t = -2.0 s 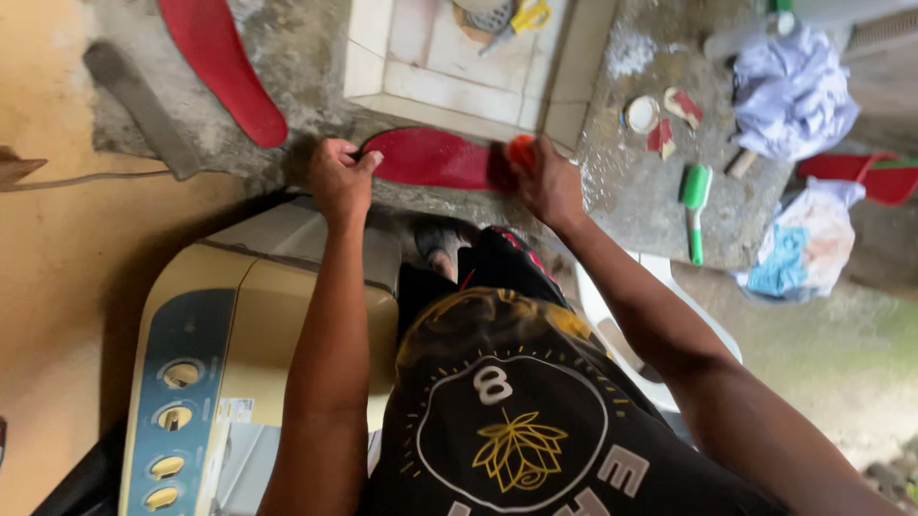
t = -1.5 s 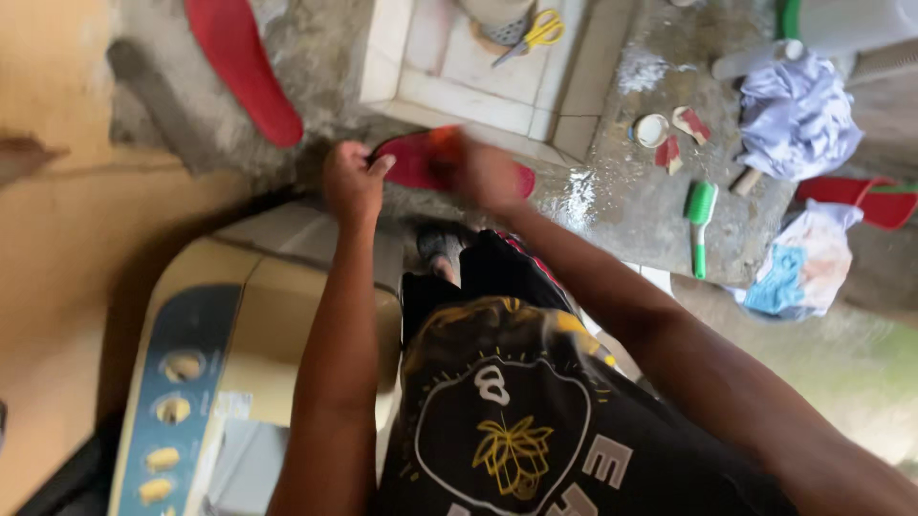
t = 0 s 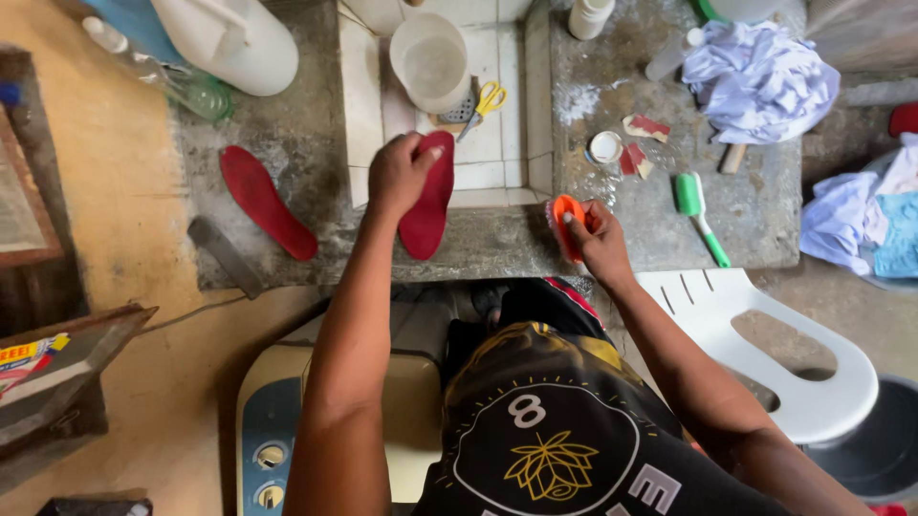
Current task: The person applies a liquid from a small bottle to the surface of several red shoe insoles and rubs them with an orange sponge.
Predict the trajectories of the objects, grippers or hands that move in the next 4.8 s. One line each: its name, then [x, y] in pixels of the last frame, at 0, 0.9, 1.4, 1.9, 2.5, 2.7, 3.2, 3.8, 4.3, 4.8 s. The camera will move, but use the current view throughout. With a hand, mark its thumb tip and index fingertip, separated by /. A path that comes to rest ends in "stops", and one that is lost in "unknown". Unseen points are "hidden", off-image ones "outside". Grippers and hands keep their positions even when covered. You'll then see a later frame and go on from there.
red shoe insole: [427, 201] [416, 255] [442, 235] [408, 236] [309, 183] stops
red shoe insole: [265, 202] [265, 202] [265, 202] [265, 202] [265, 202] [270, 223] [248, 281] [399, 227] [430, 239] [428, 238]
orange scrub brush: [568, 225] [416, 231] [344, 233] [481, 170] [512, 224] [511, 211] [483, 174] [405, 207] [344, 232] [359, 233]
left hand: [442, 153]/[426, 156] [343, 257]/[329, 263] [353, 251]/[334, 262] [338, 247]/[337, 254] [263, 240]/[266, 257] [295, 247]/[277, 271] [273, 291]/[279, 288] [427, 259]/[428, 270] [339, 233]/[330, 237] [340, 238]/[329, 242]
right hand: [569, 216]/[571, 220] [386, 90]/[391, 78] [354, 241]/[349, 214] [477, 187]/[495, 173] [510, 222]/[522, 218] [509, 220]/[523, 214] [479, 178]/[498, 177] [380, 72]/[376, 57] [353, 246]/[356, 227] [371, 245]/[376, 224]

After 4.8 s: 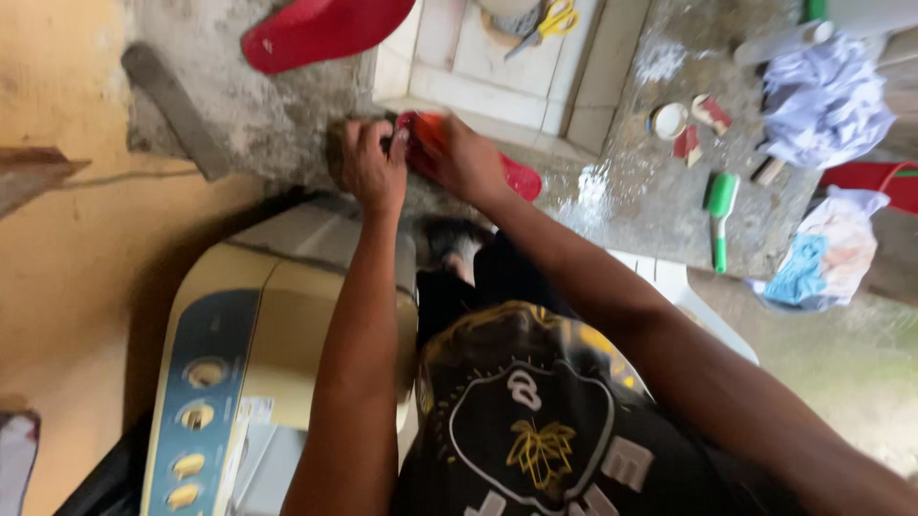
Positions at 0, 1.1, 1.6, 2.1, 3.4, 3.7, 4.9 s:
red shoe insole: [505, 172] [479, 156] [473, 165] [469, 158] [471, 156] [485, 143] [472, 150]
orange scrub brush: [429, 135] [579, 141] [542, 76] [500, 4] [508, 180] [434, 155] outside
left hand: [407, 133]/[393, 132] [416, 138]/[399, 140] [403, 137]/[398, 138] [406, 129]/[394, 130] [416, 127]/[401, 133] [415, 125]/[401, 132] [399, 128]/[390, 111]
right hand: [437, 155]/[454, 132] [567, 140]/[586, 136] outside outside [503, 195]/[500, 161] [455, 186]/[450, 152] outside

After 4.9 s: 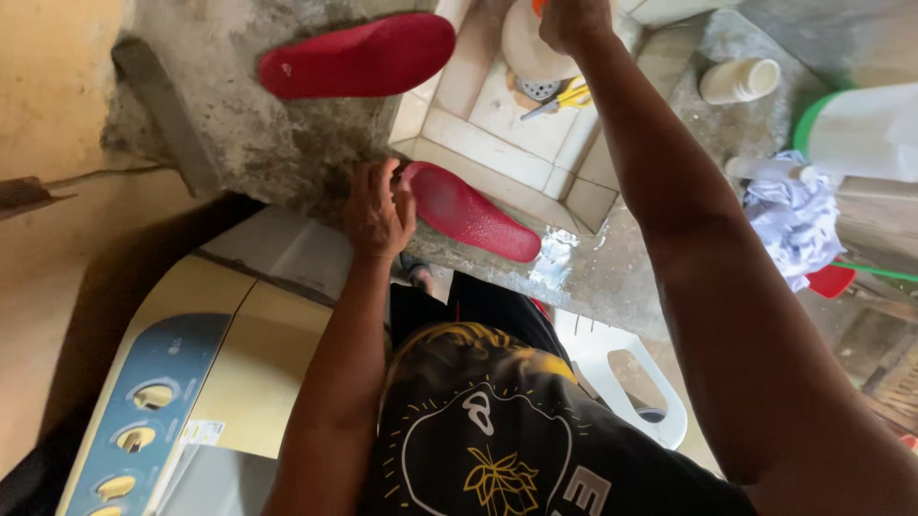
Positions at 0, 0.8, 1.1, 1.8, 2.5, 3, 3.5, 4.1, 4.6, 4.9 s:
red shoe insole: [469, 212] [455, 191] [457, 204] [480, 203] [526, 147] [447, 131] [456, 187] [461, 188] [459, 193] [461, 201]
orange scrub brush: [539, 6] [501, 213] [426, 132] [554, 145] [638, 248] outside [558, 71] [549, 176] [557, 192] [600, 212]
left hand: [402, 181]/[395, 163] [415, 178]/[404, 151] [422, 178]/[399, 142] [418, 173]/[405, 143] [534, 127]/[520, 118] [418, 147]/[413, 134] [389, 186]/[370, 188] [396, 186]/[375, 188] [396, 191]/[375, 189] [396, 166]/[381, 160]
right hand: [554, 6]/outside [488, 220]/[505, 201] [426, 156]/[445, 145] [556, 144]/[564, 156] [642, 243]/[636, 242] [567, 7]/outside unknown

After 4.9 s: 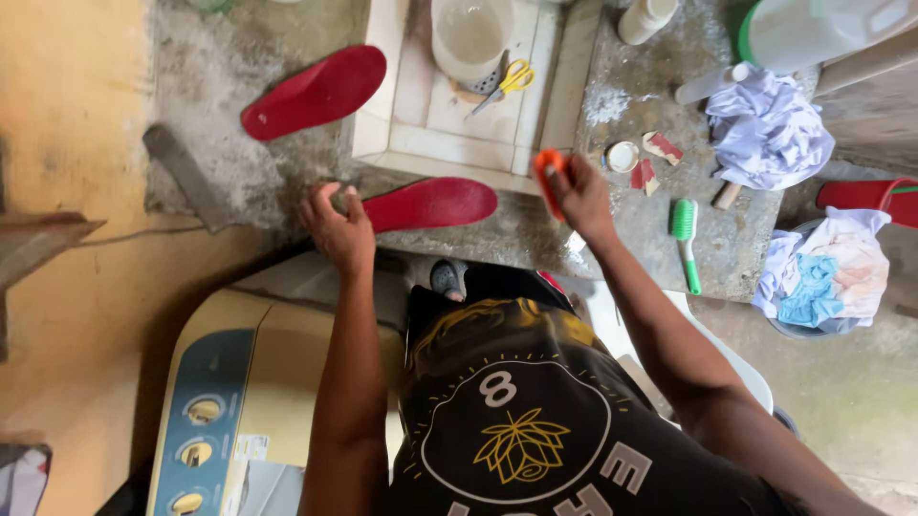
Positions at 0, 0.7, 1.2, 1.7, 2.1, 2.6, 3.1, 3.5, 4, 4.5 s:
red shoe insole: [420, 205] [438, 207] [438, 211] [438, 206] [407, 202] [417, 202] [419, 193] [432, 206] stops
orange scrub brush: [551, 178] [628, 218] [660, 168] [653, 198] [418, 201] [400, 199] [377, 182] [569, 188] [642, 150] [504, 197]
left hand: [352, 189]/[339, 189] [364, 174]/[351, 175] [363, 178]/[346, 176] [357, 177]/[342, 174] [343, 175]/[326, 170] [343, 177]/[329, 169] [338, 178]/[327, 168] [346, 181]/[338, 173] stops
right hand: [554, 167]/[562, 172] [628, 218]/[640, 217] [660, 175]/[676, 162] [664, 182]/[659, 179] [427, 207]/[426, 192] [422, 203]/[410, 185] [394, 193]/[395, 176] [561, 178]/[574, 182] [640, 161]/[655, 147] [501, 209]/[499, 190]

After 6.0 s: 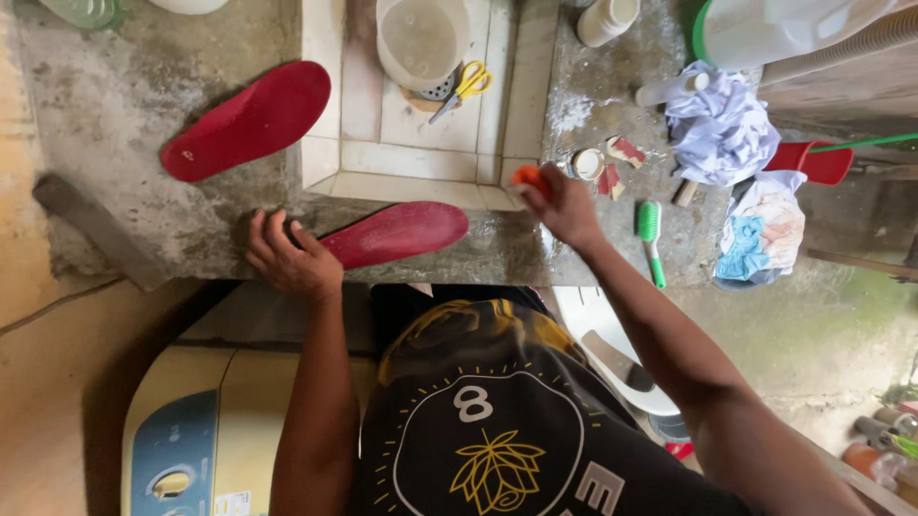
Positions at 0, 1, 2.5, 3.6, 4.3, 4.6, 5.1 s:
red shoe insole: [390, 235] [360, 223] [418, 226] [365, 179] [362, 215] [362, 215] [333, 221]
orange scrub brush: [528, 181] [350, 194] [573, 210] [580, 229] [391, 50] [356, 110] [306, 194]
left hand: [291, 223]/[280, 213] [393, 226]/[328, 203] [422, 220]/[413, 202] [312, 152]/[304, 151] [295, 229]/[252, 216] [289, 222]/[243, 205] [304, 214]/[237, 208]
right hand: [523, 190]/[541, 180] [365, 211]/[377, 187] [566, 215]/[584, 204] [638, 150]/[635, 158] [396, 69]/[408, 50] [350, 13]/[352, 4] [317, 210]/[317, 181]

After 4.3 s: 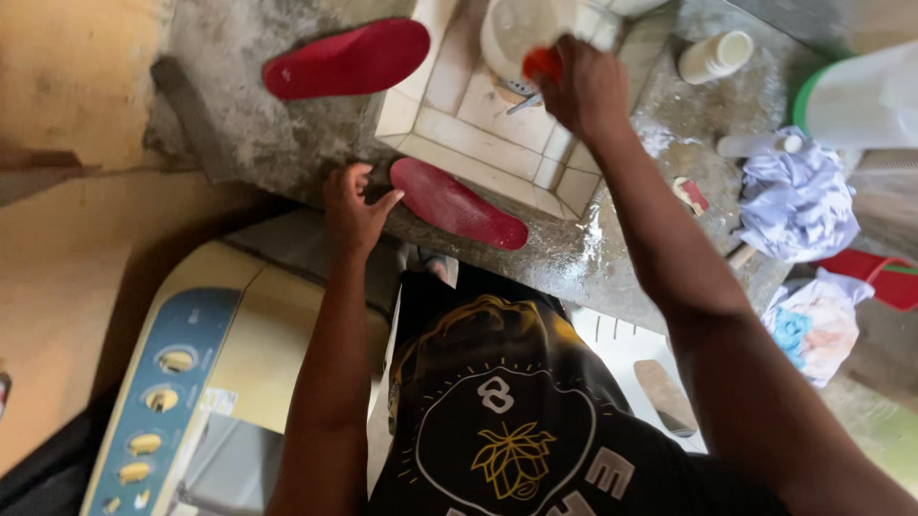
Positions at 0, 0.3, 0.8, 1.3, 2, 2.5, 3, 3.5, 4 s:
red shoe insole: [458, 205] [458, 205] [430, 200] [433, 198] [444, 195] [449, 197] [446, 204] [449, 202] [461, 202]
orange scrub brush: [542, 64] [490, 108] [417, 169] [424, 169] [515, 210] [528, 219] [496, 218] [498, 217] [520, 223]
left hand: [398, 196]/[367, 173] [396, 188]/[364, 161] [410, 185]/[358, 162] [408, 184]/[359, 159] [404, 189]/[352, 161] [397, 187]/[355, 163] [401, 193]/[354, 157] [405, 193]/[362, 158] [414, 188]/[373, 149]
right hand: [542, 83]/[559, 69] [509, 23]/[514, 15] [424, 185]/[434, 159] [424, 194]/[439, 167] [493, 212]/[503, 197] [507, 230]/[524, 208] [488, 227]/[503, 209] [483, 225]/[498, 206] [517, 222]/[522, 213]

